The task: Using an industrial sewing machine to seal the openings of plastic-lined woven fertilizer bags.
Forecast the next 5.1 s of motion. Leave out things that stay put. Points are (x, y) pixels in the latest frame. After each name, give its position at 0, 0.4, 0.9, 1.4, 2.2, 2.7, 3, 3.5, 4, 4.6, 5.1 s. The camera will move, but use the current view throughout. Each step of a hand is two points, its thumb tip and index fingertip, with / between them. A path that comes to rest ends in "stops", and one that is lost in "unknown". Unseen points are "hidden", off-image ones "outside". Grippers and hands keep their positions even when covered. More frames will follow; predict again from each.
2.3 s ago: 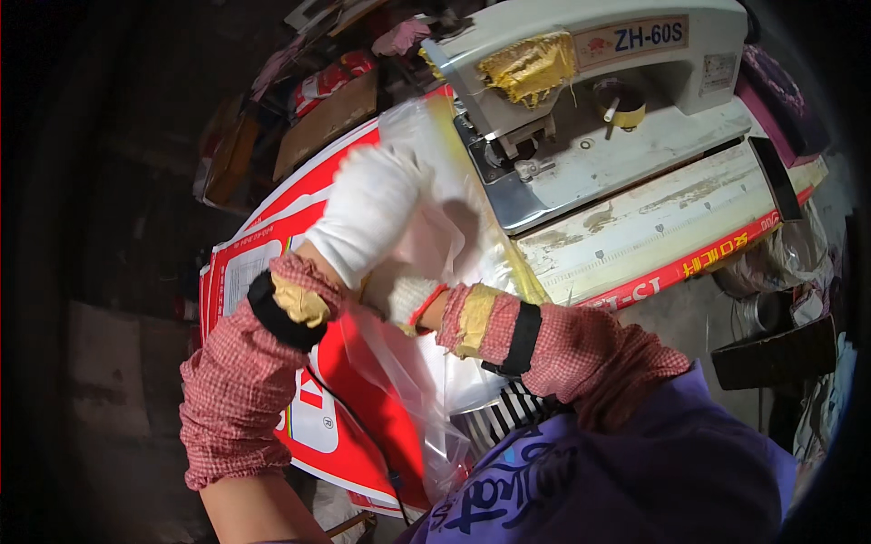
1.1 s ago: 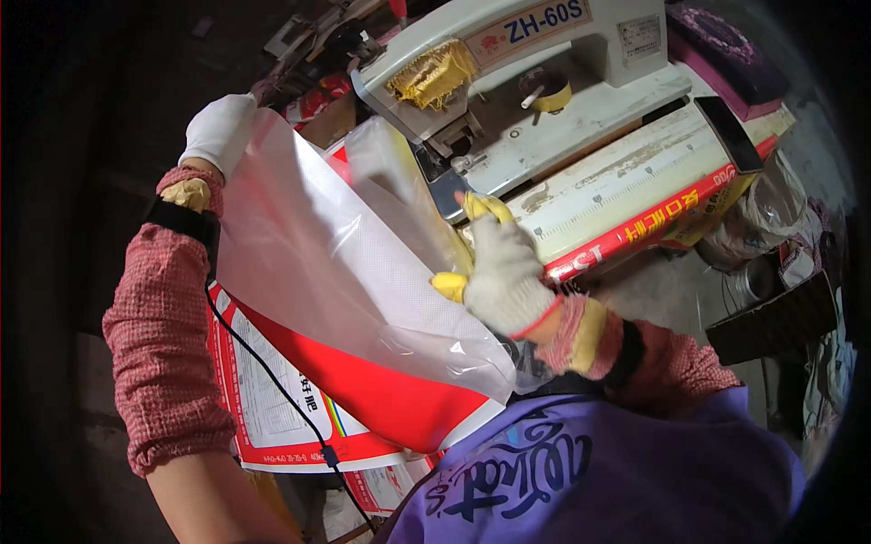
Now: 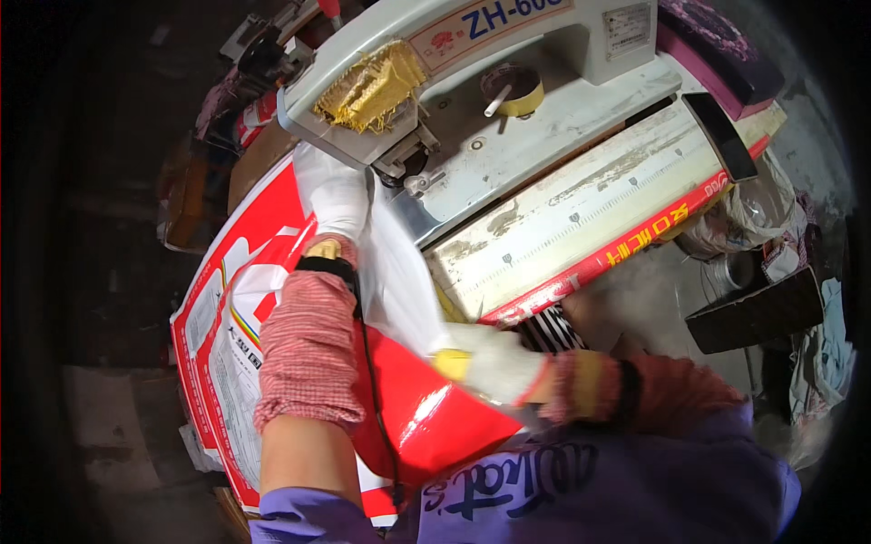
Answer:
red and white plastic-lined woven fertilizer bag: (357, 360) (374, 369) (369, 385) (356, 349) (332, 266) (313, 298) (315, 303) (280, 291) (282, 246) (294, 227) (287, 271)
left hand: (350, 157)/(349, 150) (353, 175)/(363, 165) (381, 171)/(380, 167) (371, 170)/(372, 167) (477, 364)/(485, 325) (394, 463)/(389, 460) (485, 456)/(473, 440) (380, 444)/(382, 415) (376, 391)/(368, 367) (394, 396)/(370, 379) (478, 407)/(485, 391)
right hand: (438, 361)/(429, 344) (524, 351)/(524, 341) (529, 354)/(520, 311) (517, 346)/(513, 307) (423, 216)/(416, 213) (430, 254)/(429, 252) (490, 297)/(498, 290) (400, 228)/(414, 212) (417, 233)/(428, 218) (394, 252)/(403, 251) (403, 242)/(404, 237)

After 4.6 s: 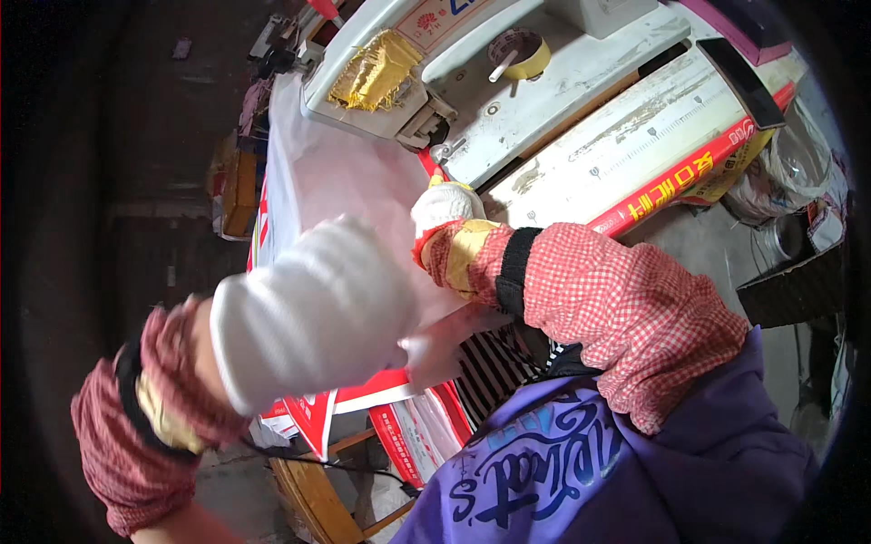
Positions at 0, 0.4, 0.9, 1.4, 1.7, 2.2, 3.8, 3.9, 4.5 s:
red and white plastic-lined woven fertilizer bag: (327, 204) (323, 245) (348, 258) (368, 268) (361, 278) (344, 287) (288, 231) (286, 212) (252, 259)
left hand: (406, 343)/(387, 328) (487, 358)/(496, 342) (452, 380)/(448, 373) (407, 276)/(419, 259) (435, 290)/(421, 266) (418, 282)/(422, 273) (446, 248)/(440, 235) (439, 235)/(435, 224) (226, 374)/(203, 364)
right hand: (429, 221)/(437, 219) (439, 212)/(439, 207) (451, 238)/(461, 233) (482, 285)/(487, 254) (489, 298)/(508, 234) (491, 245)/(484, 206) (454, 216)/(458, 227) (448, 214)/(449, 228) (355, 273)/(366, 267)

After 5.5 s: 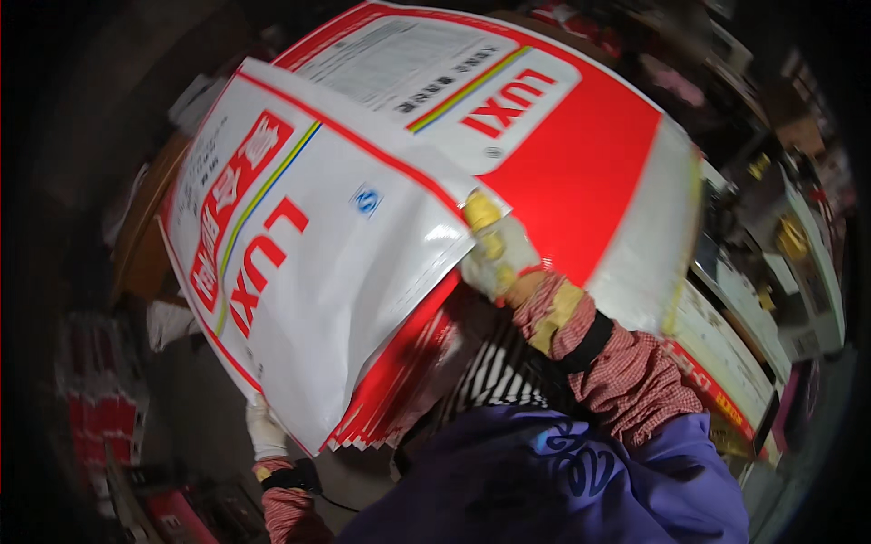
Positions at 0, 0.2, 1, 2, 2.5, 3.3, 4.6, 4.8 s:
red and white plastic-lined woven fertilizer bag: (293, 245) (298, 306) (338, 306) (481, 376) stops
red and white plastic-lined woven fertilizer bag: (497, 116) (497, 116) (497, 116) (538, 139) (536, 138) (525, 162) (549, 161) (523, 175)
left hand: (257, 394)/(266, 385) (301, 436)/(296, 437) (298, 395)/(291, 396) (607, 240)/(602, 236) (608, 209)/(597, 205) (620, 293)/(620, 285) (751, 62)/(738, 48) (737, 73)/(721, 60)
right hand: (477, 214)/(476, 219) (411, 267)/(408, 260) (404, 342)/(395, 338) (628, 249)/(622, 244) (610, 240)/(621, 231) (632, 177)/(625, 160) (510, 332)/(511, 329) (687, 322)/(681, 307)

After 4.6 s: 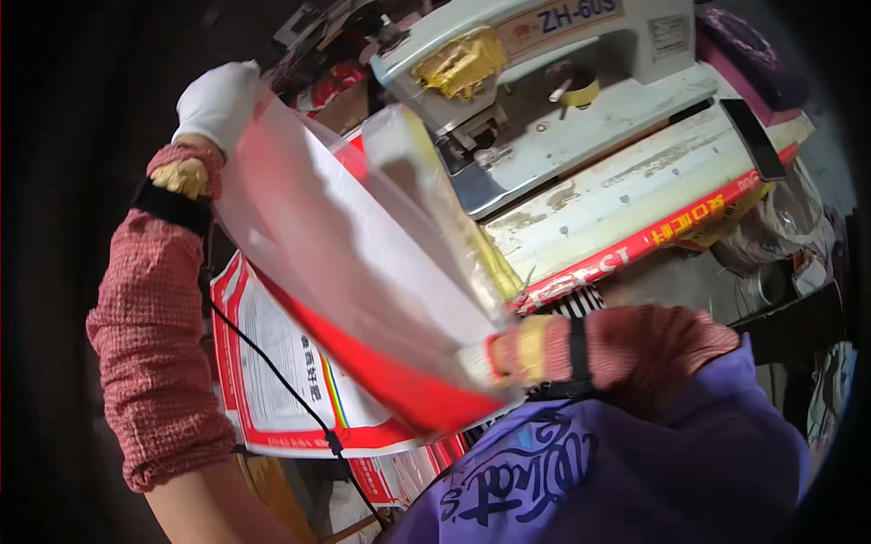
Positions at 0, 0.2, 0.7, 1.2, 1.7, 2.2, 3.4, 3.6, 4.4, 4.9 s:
red and white plastic-lined woven fertilizer bag: (333, 306) (349, 311) (357, 321) (384, 347) (423, 325) (414, 326) (377, 203) (364, 243) (347, 236) (337, 206)
left hand: (247, 83)/(239, 90) (258, 110)/(253, 118) (273, 119)/(264, 122) (356, 124)/(353, 125) (412, 148)/(417, 144) (431, 174)/(440, 170) (501, 321)/(491, 299) (423, 253)/(370, 239) (502, 392)/(510, 379) (453, 358)/(451, 334)
right hand: (444, 400)/(446, 396) (479, 300)/(471, 286) (445, 307)/(450, 293) (417, 305)/(408, 298) (590, 307)/(581, 302) (585, 336)/(590, 330) (474, 190)/(471, 188) (475, 194)/(476, 197) (503, 259)/(496, 225) (466, 211)/(474, 204)

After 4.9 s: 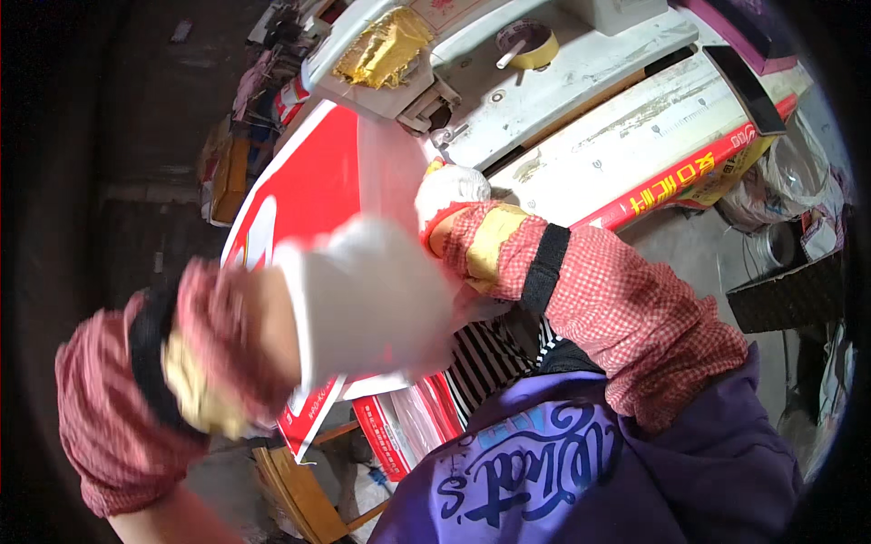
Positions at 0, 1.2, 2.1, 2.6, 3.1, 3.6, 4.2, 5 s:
red and white plastic-lined woven fertilizer bag: (313, 204) (321, 210) (306, 196) (306, 215) (246, 210) (266, 329) (310, 430) (423, 445)
left hand: (397, 354)/(395, 331) (325, 355)/(318, 349) (431, 289)/(460, 277) (472, 306)/(464, 303) (342, 213)/(339, 215) (249, 413)/(243, 396) (339, 495)/(349, 483) (527, 486)/(530, 487)
right hand: (435, 193)/(445, 185) (446, 170)/(449, 176) (436, 188)/(443, 189) (447, 198)/(454, 200) (388, 214)/(373, 159) (314, 439)/(322, 436) (370, 247)/(367, 265) (420, 354)/(421, 344)

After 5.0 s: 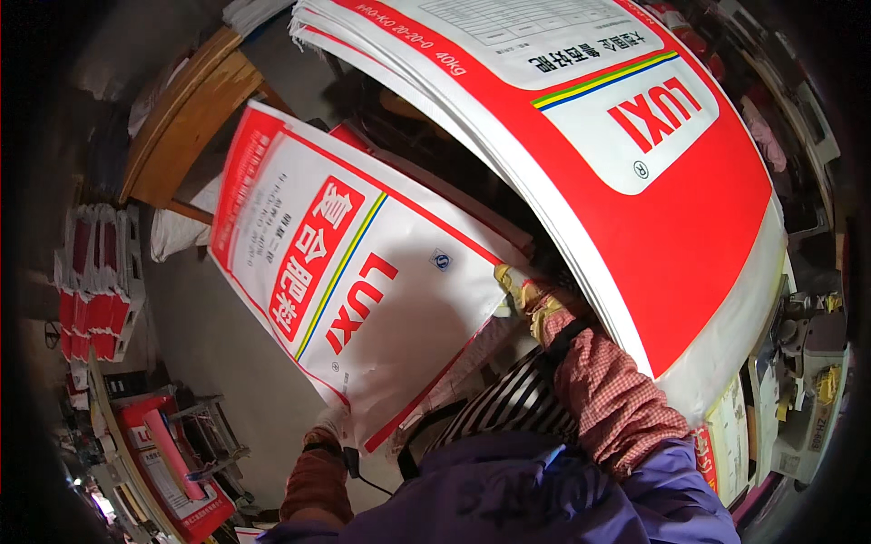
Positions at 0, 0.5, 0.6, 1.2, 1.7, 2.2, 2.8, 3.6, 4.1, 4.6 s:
red and white plastic-lined woven fertilizer bag: (357, 279) (378, 264) (337, 272) (589, 461) stops
red and white plastic-lined woven fertilizer bag: (612, 122) (612, 122) (612, 122) (612, 122) (701, 180) (693, 177) (634, 169) (628, 193) (667, 155) (666, 237)
left hand: (346, 405)/(342, 404) (322, 356)/(322, 360) (326, 355)/(319, 354) (682, 360)/(692, 339) (716, 319)/(707, 309) (744, 272)/(736, 261) (553, 451)/(557, 450) (783, 266)/(783, 264) unknown
right hand: (505, 249)/(515, 244) (471, 289)/(479, 276) (458, 308)/(465, 294) (745, 366)/(737, 358) (732, 329)/(726, 308) (726, 328)/(721, 328) (709, 266)/(700, 246) (741, 304)/(724, 242) (589, 326)/(603, 246) (740, 416)/(742, 399)

